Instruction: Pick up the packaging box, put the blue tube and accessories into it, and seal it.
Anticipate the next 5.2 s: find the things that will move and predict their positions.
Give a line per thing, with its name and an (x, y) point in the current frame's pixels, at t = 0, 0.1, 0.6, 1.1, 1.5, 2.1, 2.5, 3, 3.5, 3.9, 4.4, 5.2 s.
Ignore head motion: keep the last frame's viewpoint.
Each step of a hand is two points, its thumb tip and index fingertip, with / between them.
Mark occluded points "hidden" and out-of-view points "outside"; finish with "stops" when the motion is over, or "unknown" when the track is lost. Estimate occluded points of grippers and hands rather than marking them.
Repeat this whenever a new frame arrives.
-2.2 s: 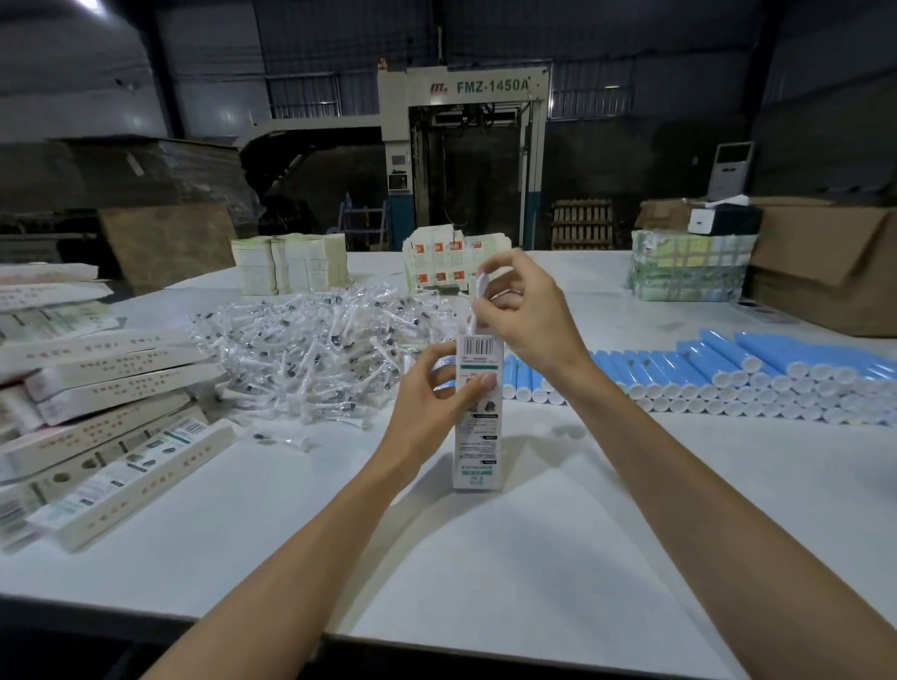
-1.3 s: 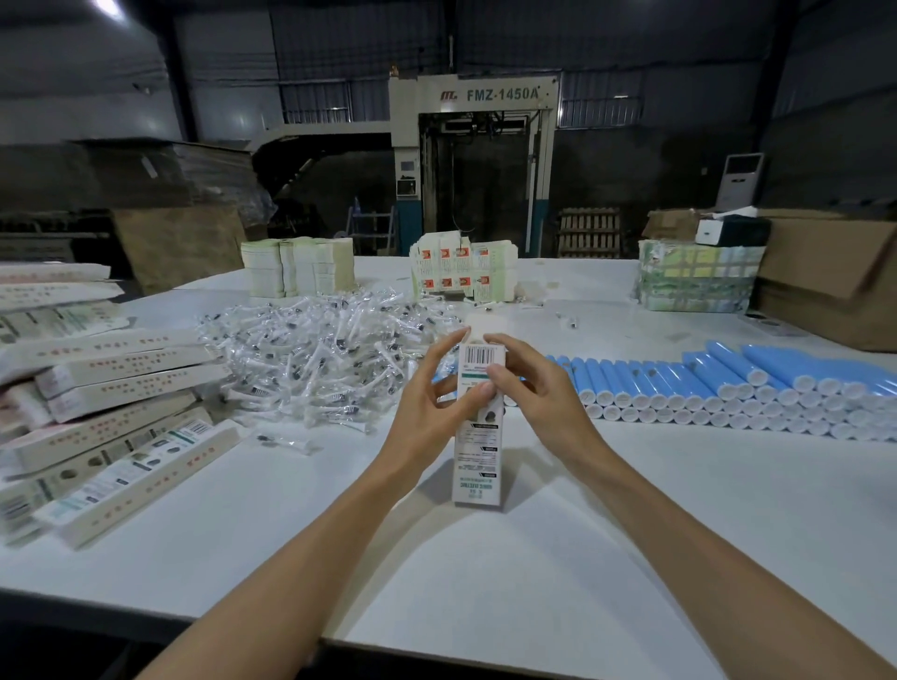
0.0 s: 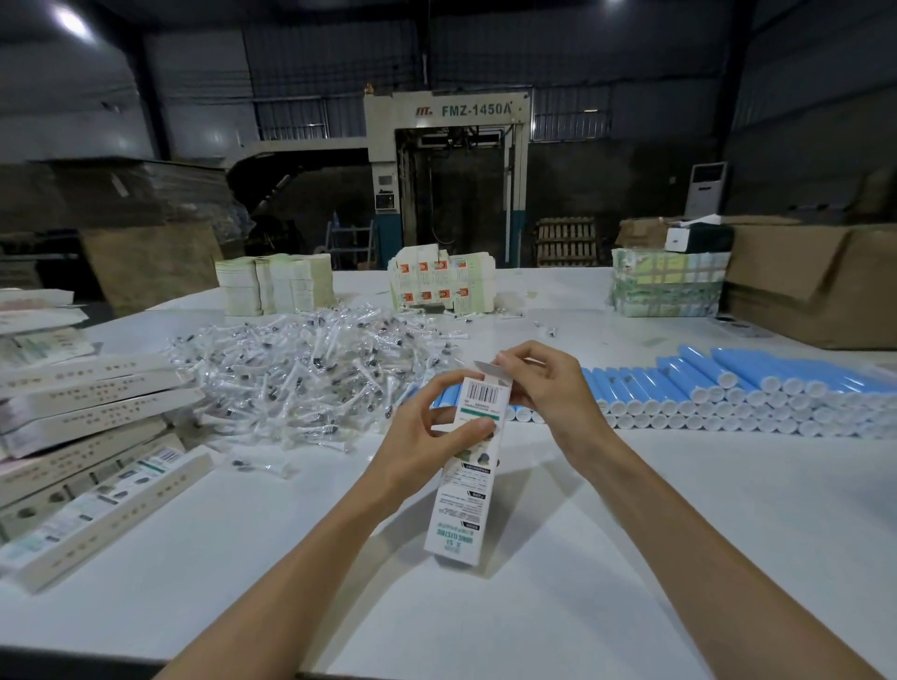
white printed packaging box: (468, 470) (467, 469) (465, 467) (466, 473) (465, 475) (464, 449) (464, 430) outside outside outside hidden hidden
left hand: (488, 420)/(476, 375) (486, 419)/(473, 371) (488, 423)/(457, 367) (490, 428)/(465, 371) (487, 421)/(463, 379) (459, 401)/(424, 381) (446, 398)/(422, 375) (477, 447)/(480, 416) (471, 455)/(487, 437) (478, 454)/(492, 443) (446, 442)/(468, 435) (207, 453)/(168, 428)
right hand: (500, 354)/(496, 370) (494, 360)/(490, 366) (484, 371)/(482, 374) (482, 375)/(481, 377) (482, 390)/(477, 383) (478, 387)/(476, 372) (485, 413)/(461, 432) outside outside outside (564, 387)/(558, 396) (486, 425)/(476, 434)

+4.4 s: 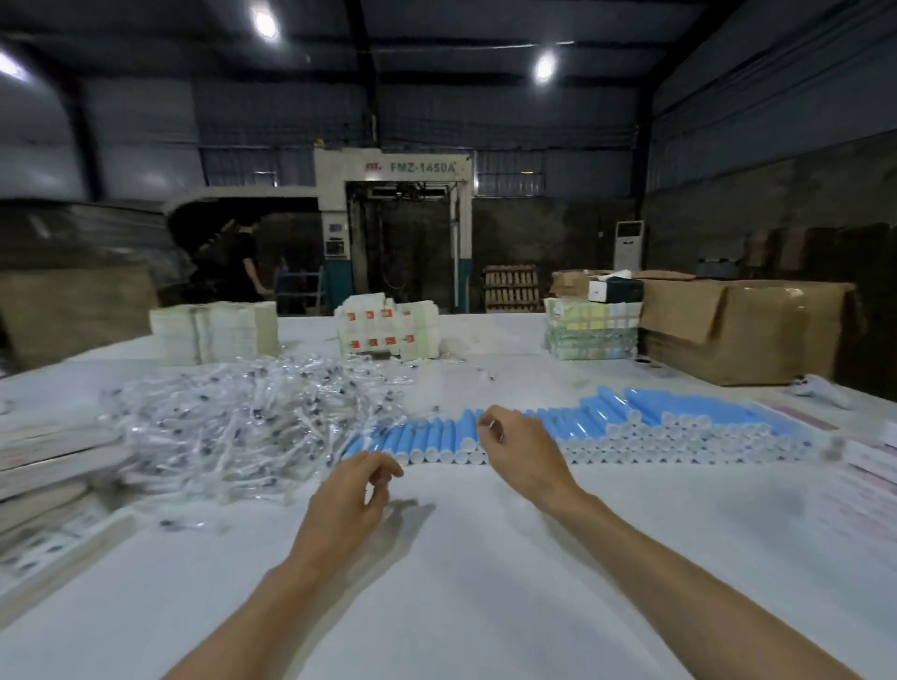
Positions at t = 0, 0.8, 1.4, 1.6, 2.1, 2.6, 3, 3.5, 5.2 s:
white printed packaging box: (59, 564) (59, 564) (21, 605) (99, 549) (373, 436) (430, 466) (364, 446) (348, 440) (391, 461)
blue tube: hidden hidden hidden hidden hidden hidden (475, 432) (447, 429) hidden
left hand: (380, 487)/(400, 478) (128, 514)/(84, 490) (89, 561)/(42, 530) (136, 529)/(107, 471) (362, 451)/(340, 396) (430, 448)/(435, 448) (381, 432)/(381, 433) (378, 422)/(377, 418) (419, 440)/(414, 426)
right hand: (487, 428)/(482, 436) (419, 468)/(409, 477) (417, 475)/(407, 483) (417, 473)/(407, 482) (404, 426)/(395, 431) (444, 422)/(447, 422) (465, 409)/(468, 407) (460, 442)/(458, 419) (410, 379)/(420, 368)

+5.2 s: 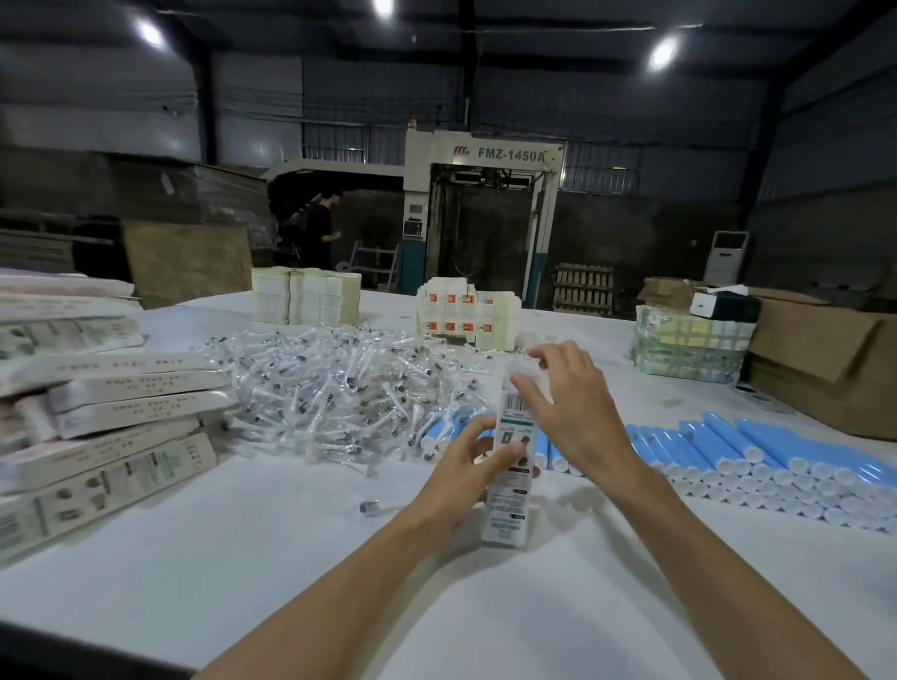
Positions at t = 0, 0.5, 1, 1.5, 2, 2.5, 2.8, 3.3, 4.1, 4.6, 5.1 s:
white printed packaging box: (513, 463) (515, 468) (518, 473) (524, 473) (513, 466) (518, 479) (522, 478) (521, 499) (526, 501) (529, 505) (522, 500)
wrapped white brush head: (384, 508) (452, 423) (512, 348) (579, 365) hidden hidden hidden hidden hidden hidden hidden

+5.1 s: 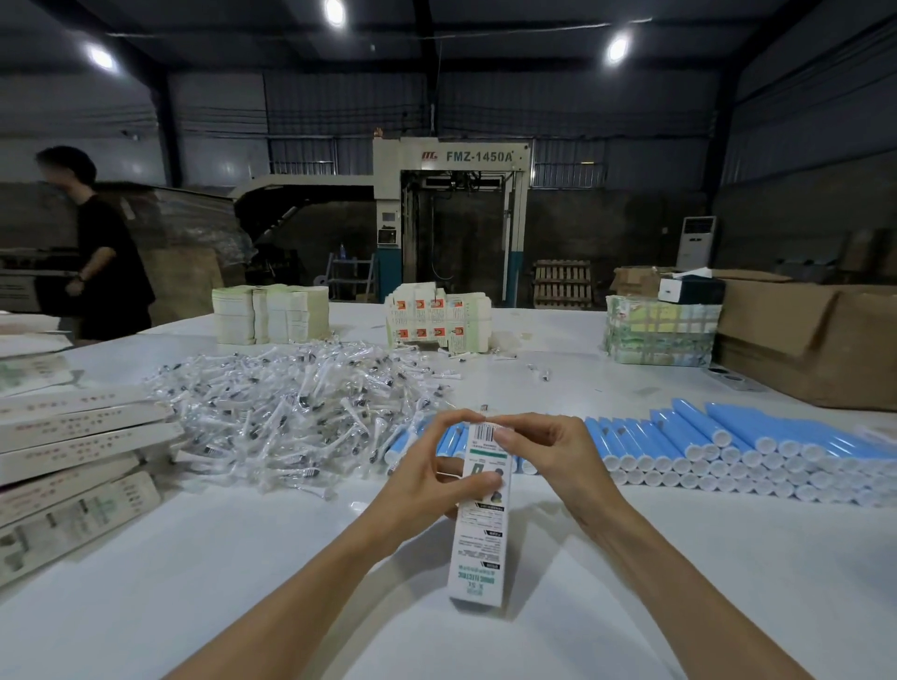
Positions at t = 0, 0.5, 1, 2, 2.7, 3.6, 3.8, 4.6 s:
white printed packaging box: (482, 512) (463, 457) (710, 437) outside hidden hidden hidden hidden
white printed packaging box: (70, 404) (70, 404) (70, 404) (70, 404) (70, 404) outside outside (441, 478)
left hand: (497, 476)/(475, 417) (452, 435)/(419, 401) (477, 472)/(471, 430) (473, 486)/(486, 468) (429, 490)/(442, 484) (83, 425)/(55, 382) (83, 434)/(55, 399) (422, 427)/(417, 431)
right hand: (498, 427)/(487, 416) (482, 427)/(448, 447) (707, 452)/(703, 441) outside (482, 470)/(492, 497) (468, 484)/(472, 506) (467, 486)/(469, 507) (484, 472)/(478, 490)

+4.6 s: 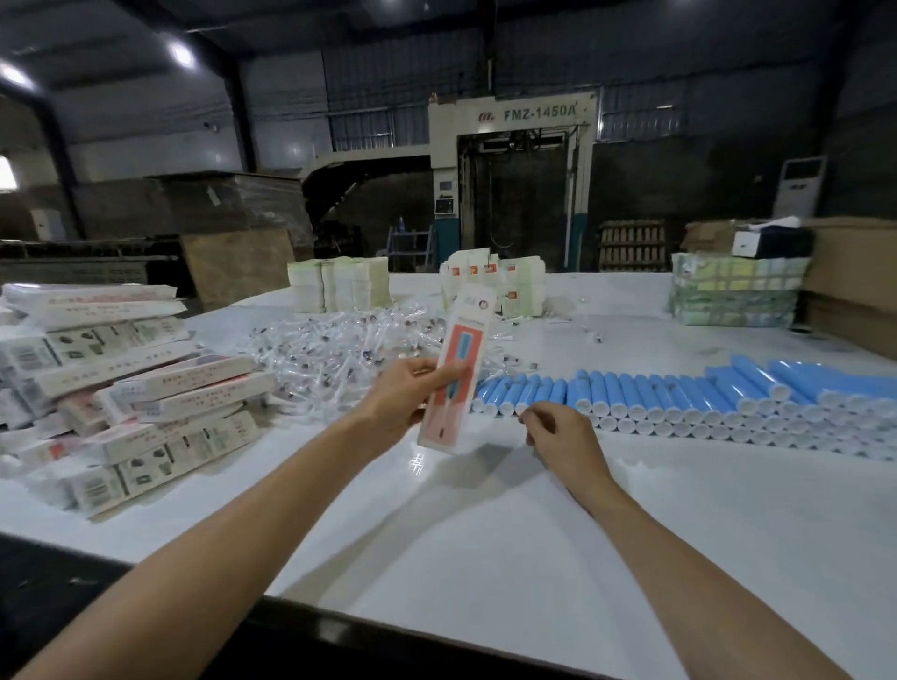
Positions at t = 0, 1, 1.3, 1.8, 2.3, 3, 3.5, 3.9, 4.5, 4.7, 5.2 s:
white printed packaging box: (457, 372) (449, 390) (441, 392) (454, 396) (473, 403) (475, 413) (450, 400) (450, 393) (459, 425) (464, 414) (477, 412)
blue tube: hidden (592, 398) (574, 396) (555, 381) (518, 266) hidden hidden hidden hidden hidden hidden
wrapped white brush head: hidden hidden hidden hidden hidden hidden hidden (365, 343) (452, 295) (526, 304) (511, 326)
left hand: (466, 370)/(464, 376) (459, 369)/(443, 362) (460, 365)/(460, 365) (467, 374)/(476, 372) (492, 385)/(496, 377) (493, 388)/(500, 390) (477, 400)/(482, 398) (480, 391)/(477, 395) (479, 392)/(487, 400) (491, 388)/(492, 384) (500, 388)/(507, 381)
right hand: (526, 416)/(520, 432) (585, 374)/(590, 379) (581, 389)/(582, 379) (574, 392)/(571, 392) (508, 275)/(540, 244) (493, 340)/(493, 349) (373, 389)/(365, 378) (352, 366)/(374, 345) (460, 318)/(464, 300) (554, 315)/(547, 313) (558, 310)/(519, 296)

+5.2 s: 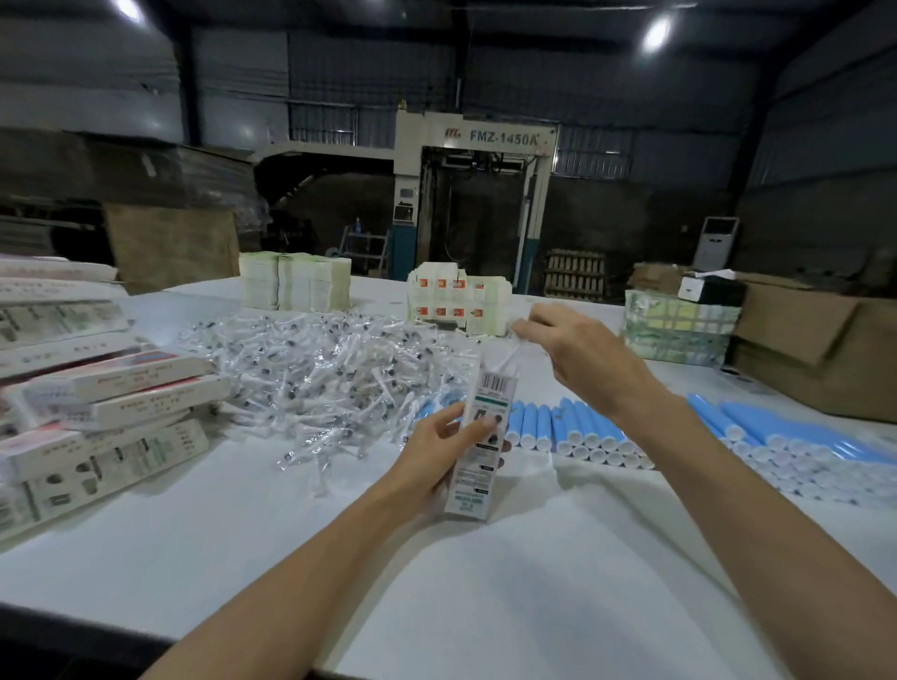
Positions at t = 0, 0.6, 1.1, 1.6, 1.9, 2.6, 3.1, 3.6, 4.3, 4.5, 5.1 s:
white printed packaging box: (481, 443) (475, 440) (499, 454) (517, 460) (511, 481) (513, 492) (511, 486) (523, 488) (517, 478) (512, 482) (516, 486)
left hand: (495, 416)/(497, 407) (490, 416)/(493, 408) (508, 428)/(482, 385) (534, 431)/(527, 383) (529, 444)/(521, 404) (536, 453)/(532, 409) (533, 451)/(533, 401) (547, 454)/(523, 396) (539, 446)/(522, 384) (534, 447)/(524, 386) (538, 457)/(531, 387)
right hand: (557, 340)/(519, 323) (508, 356)/(488, 340) (508, 404)/(522, 365) (531, 407)/(529, 394) (526, 419)/(525, 420) (555, 416)/(541, 410) (556, 413)/(544, 408) (557, 389)/(545, 397) (556, 395)/(539, 396) (540, 406)/(533, 400) (547, 405)/(539, 403)

